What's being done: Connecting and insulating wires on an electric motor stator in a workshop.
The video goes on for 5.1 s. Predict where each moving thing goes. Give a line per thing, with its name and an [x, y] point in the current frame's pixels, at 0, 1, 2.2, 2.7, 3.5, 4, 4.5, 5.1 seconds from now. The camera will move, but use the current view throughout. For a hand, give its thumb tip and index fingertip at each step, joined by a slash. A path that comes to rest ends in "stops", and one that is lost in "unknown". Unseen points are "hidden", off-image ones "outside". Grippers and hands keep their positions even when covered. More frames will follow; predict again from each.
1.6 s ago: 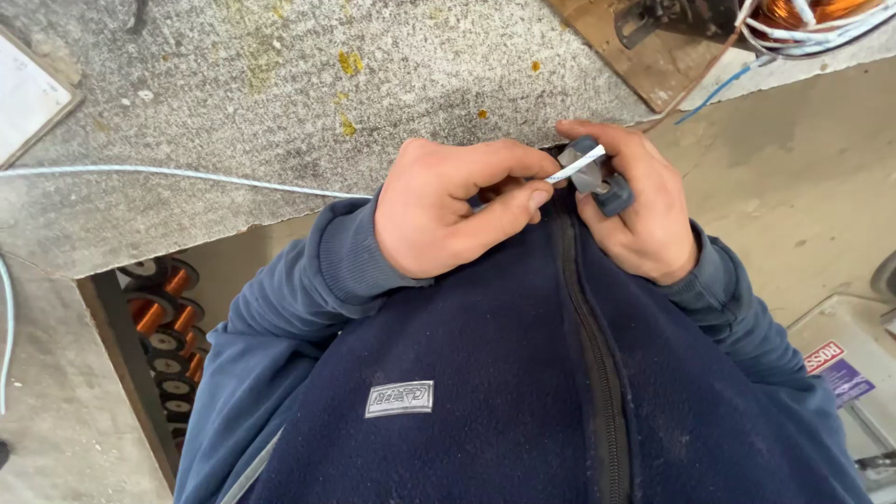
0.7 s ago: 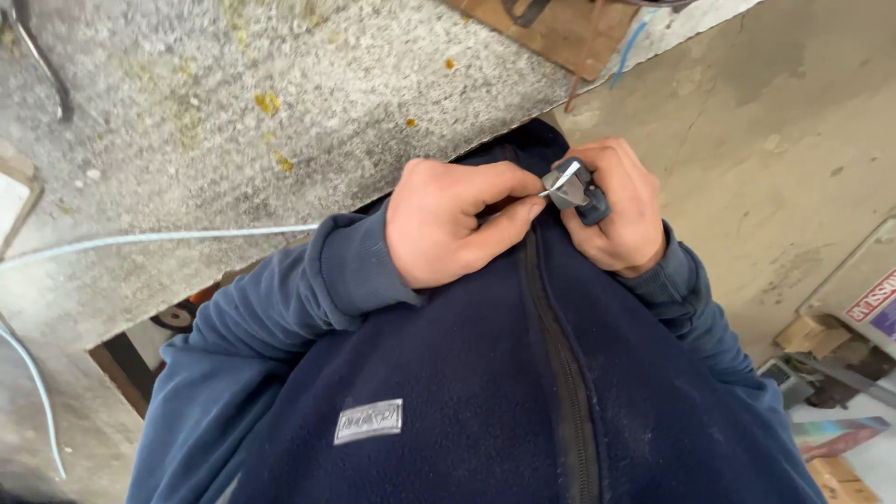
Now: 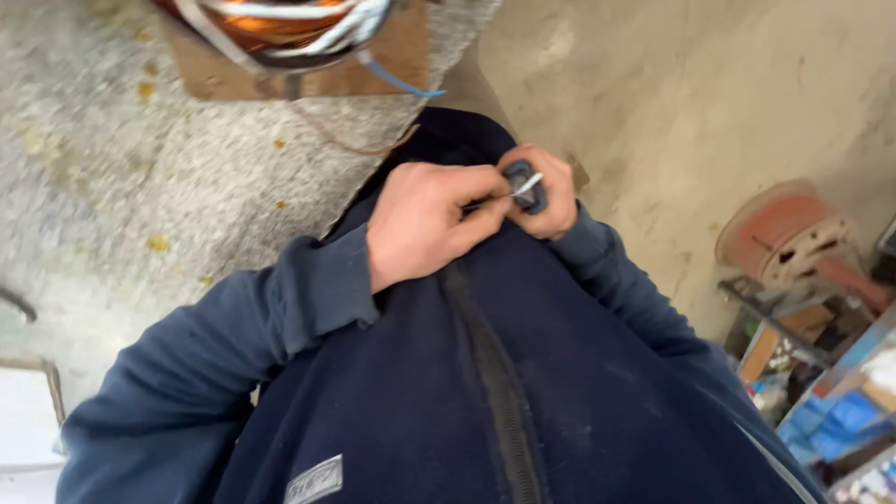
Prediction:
long white insulating sleeving: hidden [94, 470] [103, 405] stops
short white insulating sleeve: [526, 185] [488, 217] [552, 285] [548, 194] [534, 204] stops
brown lead wire: [350, 146] [350, 146] [385, 125] [376, 168] [371, 163] [360, 161] [362, 164] [346, 163]
left hand: [505, 210]/[505, 200] [480, 228]/[485, 210] [463, 164]/[454, 120] [498, 218]/[513, 199] [498, 207]/[515, 188] [490, 211]/[503, 194] [496, 217]/[509, 195] [484, 212]/[498, 194]

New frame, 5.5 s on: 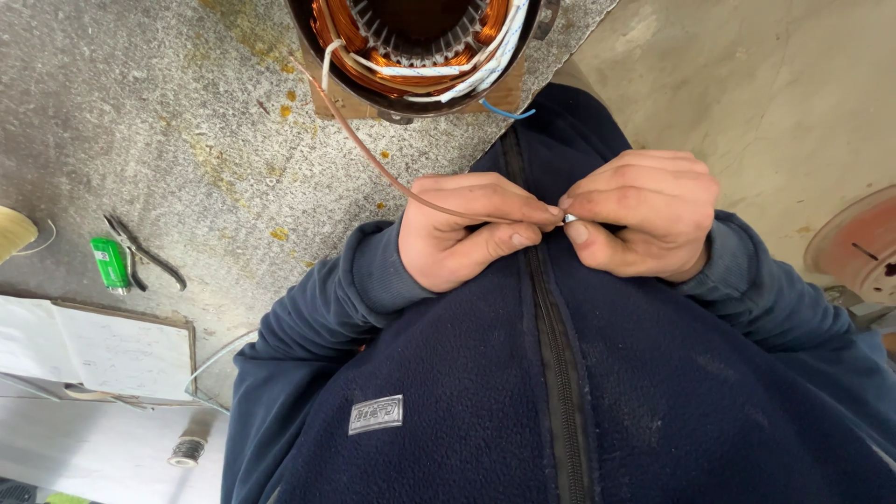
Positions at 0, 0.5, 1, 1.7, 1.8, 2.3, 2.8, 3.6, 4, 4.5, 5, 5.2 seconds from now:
short white insulating sleeve: [570, 218] [567, 219] [563, 215] [557, 208] [556, 209] [554, 206] [539, 208] [528, 202] [521, 195] [509, 184] [493, 220] [495, 169]
brown lead wire: [400, 186] [402, 184] [401, 183] [395, 178] [395, 179] [400, 180] [414, 174] [421, 171] [451, 150] [468, 148] [489, 114] [523, 246]
left hand: [530, 233]/[545, 215] [533, 230]/[548, 210] [531, 226]/[544, 206] [529, 214]/[536, 197] [530, 215]/[537, 197] [530, 217]/[537, 195] [517, 219]/[521, 190] [470, 212]/[481, 180] [493, 197]/[513, 181] [475, 201]/[492, 122] [529, 301]/[550, 271] [526, 306]/[533, 296]
right hand: [566, 216]/[574, 203] [561, 216]/[570, 204] [547, 218]/[563, 201] [545, 208]/[564, 194] [544, 209]/[562, 193] [540, 212]/[562, 191] [524, 221]/[547, 193] [513, 208]/[529, 190] [509, 200]/[521, 185] [492, 199]/[504, 188] [485, 208]/[472, 193] [492, 147]/[468, 148]

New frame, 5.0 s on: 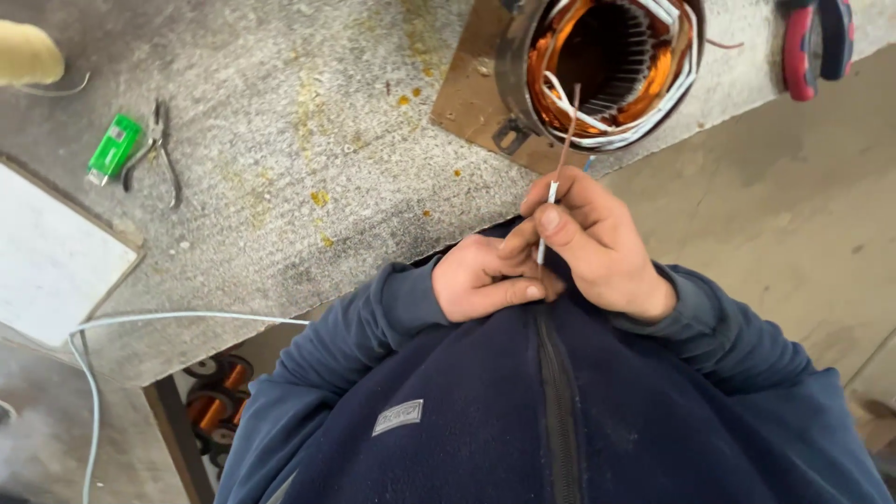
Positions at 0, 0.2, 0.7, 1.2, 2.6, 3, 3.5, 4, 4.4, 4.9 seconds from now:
short white insulating sleeve: [546, 224] [565, 188] [542, 161] [544, 131] hidden hidden [489, 158] [524, 156] [526, 158] [528, 146]
brown lead wire: [563, 157] [545, 261] [533, 255] [534, 251] hidden hidden [521, 112] [532, 117] [511, 216] [510, 208]
left hand: [536, 305]/[555, 289] [532, 309]/[535, 305] [527, 304]/[522, 299] [540, 152]/[533, 149] [471, 149]/[475, 113] [476, 128]/[472, 124] [472, 210]/[470, 188] [518, 225]/[516, 237] [517, 225]/[512, 240] [517, 216]/[524, 223]
right hand: [552, 210]/[534, 202] [577, 168]/[547, 169] [552, 170]/[527, 190] [528, 195]/[521, 204] [513, 113]/[508, 101] [514, 117]/[508, 98] [529, 208]/[526, 187] [518, 189]/[510, 203] [520, 179]/[509, 199] [517, 186]/[509, 199]

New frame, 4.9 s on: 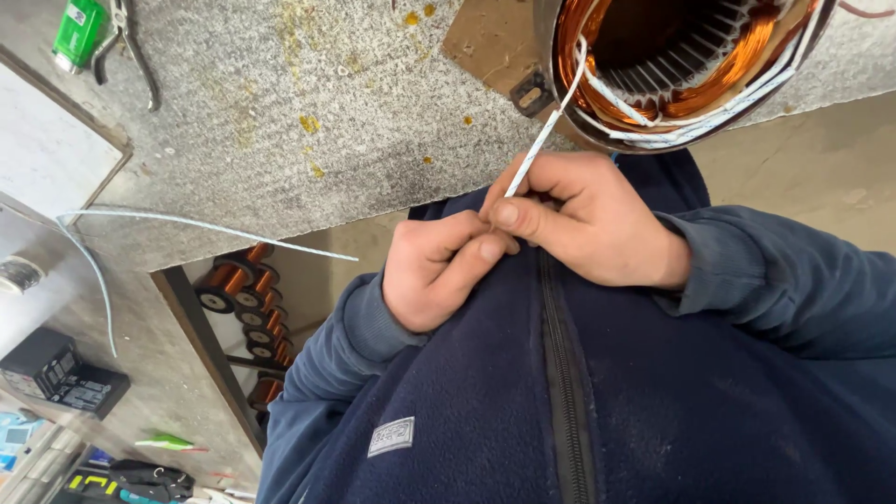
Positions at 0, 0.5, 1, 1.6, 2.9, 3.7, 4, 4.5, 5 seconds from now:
short white insulating sleeve: [528, 161] [533, 167] [540, 157] [561, 148] [489, 172] [500, 172] [506, 173] [500, 166] [509, 162]
brown lead wire: [491, 228] [497, 225] [504, 215] [524, 201] hidden hidden hidden hidden [475, 217]
left hand: [496, 242]/[505, 247] [496, 241]/[503, 247] [505, 230]/[511, 231] [507, 226]/[505, 228] [477, 194]/[492, 161] [485, 198]/[493, 160] [489, 198]/[499, 161] [460, 230]/[456, 136] [481, 228]/[463, 234]
right hand: [500, 214]/[492, 219] [512, 200]/[498, 210] [529, 189]/[499, 172] [560, 172]/[524, 179] [504, 165]/[524, 159] [513, 164]/[530, 159] [517, 169]/[532, 173] [484, 222]/[489, 207] [481, 199]/[472, 204]

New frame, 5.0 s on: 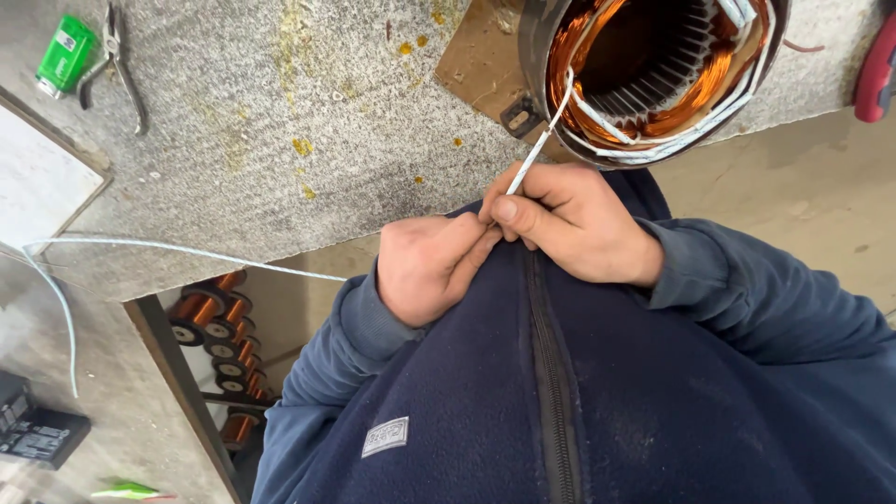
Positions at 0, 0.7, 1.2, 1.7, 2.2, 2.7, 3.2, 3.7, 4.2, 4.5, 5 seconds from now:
short white insulating sleeve: [524, 171] [532, 167] [543, 162] [534, 167] [544, 157] [533, 175] [529, 147] [524, 161] [514, 141] [509, 127] [500, 139]
brown lead wire: [491, 225] [499, 231] [508, 233] [499, 224] [505, 224] [500, 226] [490, 214] [479, 200] [466, 185] hidden hidden
left hand: [498, 236]/[480, 243] [500, 250]/[482, 256] [509, 255]/[483, 262] [501, 244]/[504, 240] [503, 239]/[511, 233] [496, 239]/[501, 247] [490, 204]/[505, 176] [482, 205]/[485, 177] [467, 195]/[450, 194] [461, 195]/[456, 192] [459, 196]/[462, 184]
right hand: [500, 207]/[488, 213] [524, 188]/[505, 208] [550, 166]/[528, 199] [510, 202]/[477, 198] [538, 181]/[516, 218] [553, 162]/[492, 180] [534, 191]/[510, 149] [559, 118]/[527, 147] [482, 167]/[491, 169] [488, 144]/[489, 171] [511, 123]/[493, 134]

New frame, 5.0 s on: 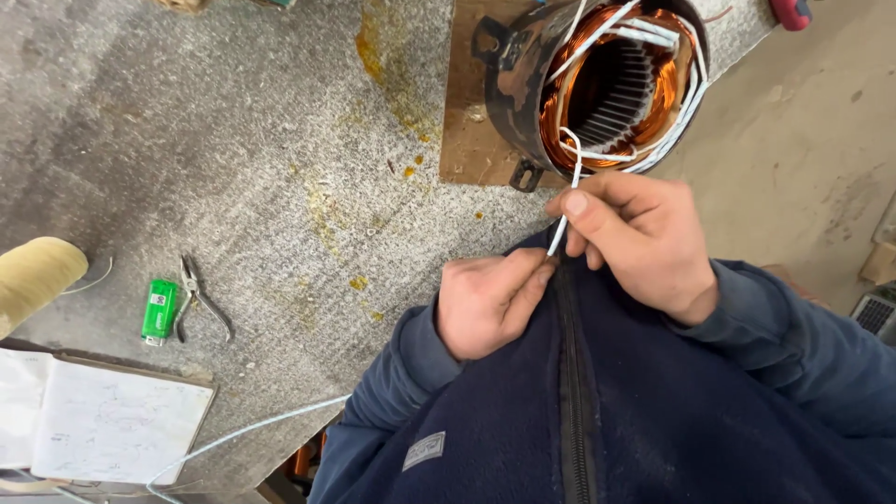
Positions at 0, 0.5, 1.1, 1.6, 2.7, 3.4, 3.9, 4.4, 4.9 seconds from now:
short white insulating sleeve: [566, 216] [579, 225] [573, 209] [573, 217] [579, 201] [585, 218] [583, 213] [587, 206] [580, 210]
left hand: [546, 272]/[546, 261] [561, 283]/[558, 275] [554, 284]/[550, 280] [556, 284]/[558, 276] [559, 280]/[566, 277] [565, 283]/[574, 279] [558, 280]/[568, 275] [563, 279]/[573, 274] [569, 282]/[575, 280]
right hand: [574, 202]/[556, 213] [591, 176]/[574, 208] [558, 237]/[562, 250] [571, 210]/[568, 229] [562, 228]/[585, 247] [583, 159]/[613, 189] [585, 149]/[610, 161] [590, 140]/[611, 143] [584, 165]/[582, 169]

